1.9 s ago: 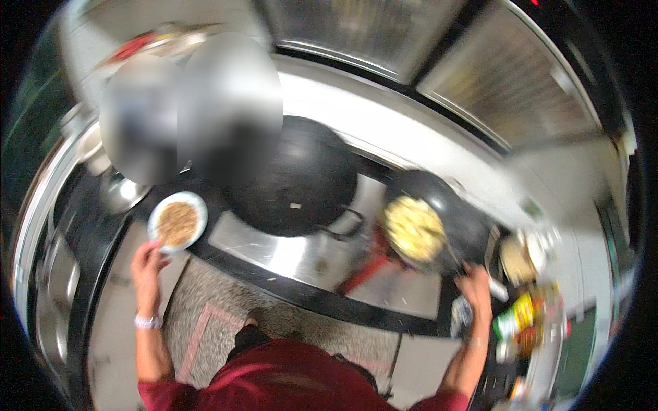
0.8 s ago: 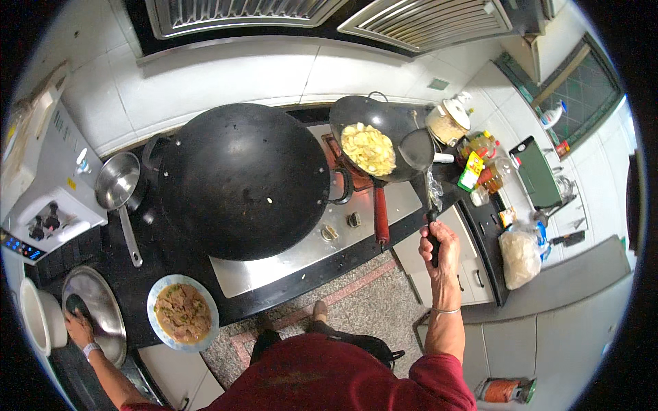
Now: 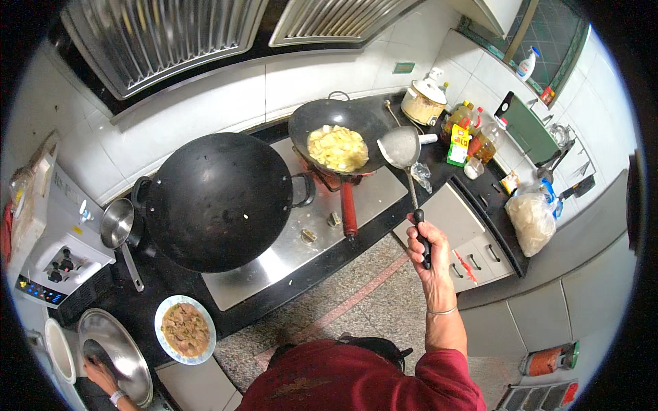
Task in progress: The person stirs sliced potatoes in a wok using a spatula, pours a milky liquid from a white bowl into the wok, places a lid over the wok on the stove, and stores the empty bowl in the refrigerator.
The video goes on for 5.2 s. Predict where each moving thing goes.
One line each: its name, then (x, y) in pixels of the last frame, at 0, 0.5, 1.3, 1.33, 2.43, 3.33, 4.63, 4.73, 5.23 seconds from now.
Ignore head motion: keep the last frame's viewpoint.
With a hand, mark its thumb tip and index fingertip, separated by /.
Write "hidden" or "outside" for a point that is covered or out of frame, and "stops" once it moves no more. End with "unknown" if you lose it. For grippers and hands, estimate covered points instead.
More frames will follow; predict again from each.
steel wok lid: (115, 357) (115, 311) (321, 138) (322, 137) (347, 139) (338, 137) stops
metal spatula with black handle: (411, 188) (469, 224) (516, 286) (517, 287) (516, 288) (519, 324) stops
metal stove knob: (334, 220) (334, 220) (334, 220) (334, 220) (334, 220) (323, 216) (310, 214) stops
left hand: (92, 357)/(83, 356) (86, 318)/(72, 306) (333, 112)/(333, 102) (334, 113)/(334, 102) (378, 126)/(377, 115) (327, 219)/(316, 204) (306, 218)/(304, 205) stops
right hand: (424, 224)/(413, 218) (478, 258)/(467, 252) (509, 311)/(506, 309) (508, 311)/(506, 310) (511, 314)/(506, 309) (512, 348)/(508, 342) stops

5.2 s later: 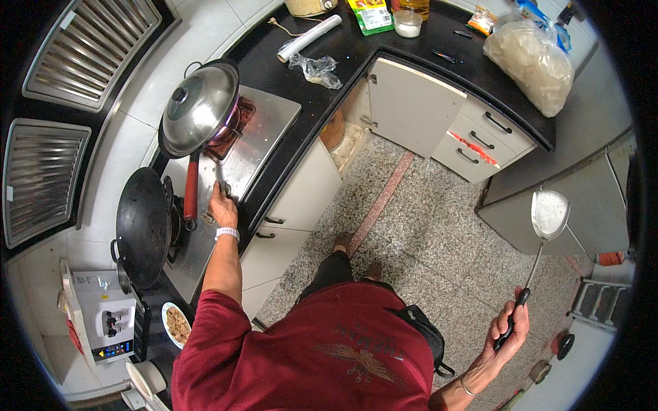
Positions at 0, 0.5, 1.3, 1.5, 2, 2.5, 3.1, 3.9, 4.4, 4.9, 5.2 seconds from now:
left hand: (223, 197)/(218, 182) (225, 200)/(218, 180) (224, 199)/(219, 181) (224, 195)/(218, 182) (226, 194)/(221, 181) (225, 199)/(220, 181) (226, 186)/(224, 180) stops

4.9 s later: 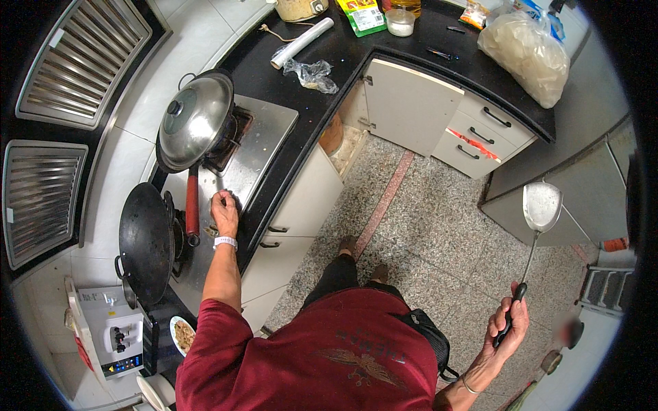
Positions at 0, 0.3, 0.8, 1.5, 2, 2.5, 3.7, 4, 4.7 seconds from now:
metal spatula with black handle: (533, 250) (532, 250) (528, 256) (517, 237) (504, 220) (484, 201) (497, 208) (476, 195) (468, 185)
white cabinet door with black handle: (308, 193) (308, 193) (308, 193) (308, 193) (308, 204) (307, 211) (357, 183) stops
left hand: (227, 194)/(227, 194) (227, 194)/(226, 194) (227, 192)/(226, 193) (286, 246)/(287, 242) (292, 237)/(284, 233) (309, 247)/(300, 241) (290, 229)/(294, 231) (283, 228)/(287, 226) (281, 232)/(282, 227)
right hand: (521, 299)/(517, 284) (521, 300)/(517, 284) (519, 304)/(515, 287) (514, 289)/(509, 274) (502, 283)/(501, 263) (494, 259)/(489, 243) (507, 258)/(506, 248) (486, 242)/(484, 235) (479, 238)/(477, 228)

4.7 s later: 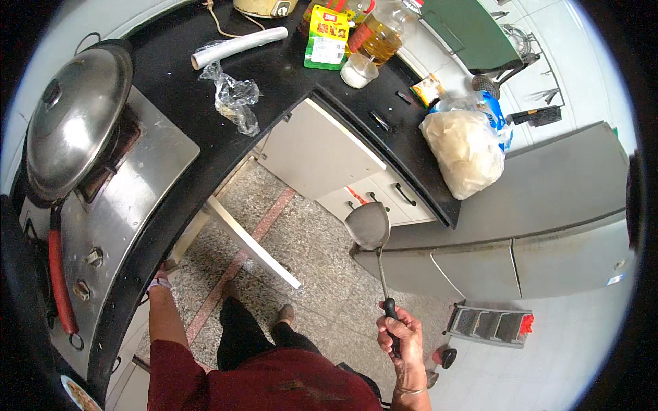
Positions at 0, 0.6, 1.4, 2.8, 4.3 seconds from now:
metal spatula with black handle: (381, 269) (391, 292) (410, 290) (250, 105) (235, 86)
shallow white bowl: hidden (182, 266) (174, 287) (231, 110) (226, 88)
left hand: (147, 259)/(149, 254) (184, 283)/(181, 279) (172, 313)/(169, 303) (224, 134)/(223, 139) (228, 166)/(216, 165)
right hand: (390, 319)/(386, 307) (401, 332)/(396, 316) (417, 323)/(405, 309) (289, 119)/(278, 125) (235, 49)/(232, 43)

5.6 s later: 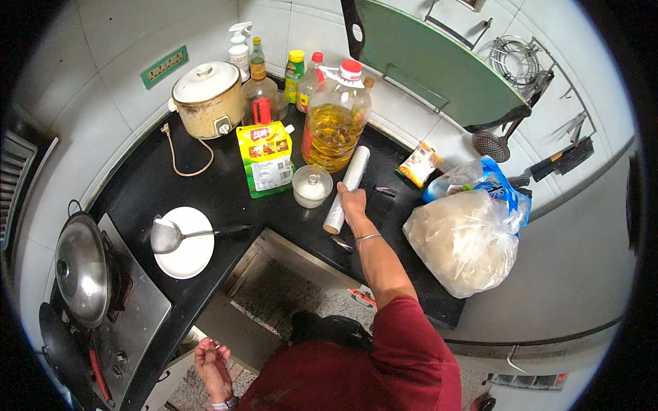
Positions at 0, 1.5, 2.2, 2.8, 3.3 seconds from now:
white cabinet door with black handle: (228, 331) (201, 361) hidden hidden hidden
left hand: (209, 346)/(207, 341) outside outside/(343, 408) outside outside
right hand: (339, 184)/(350, 193) (212, 361)/(200, 359) (202, 373)/(203, 373) unknown

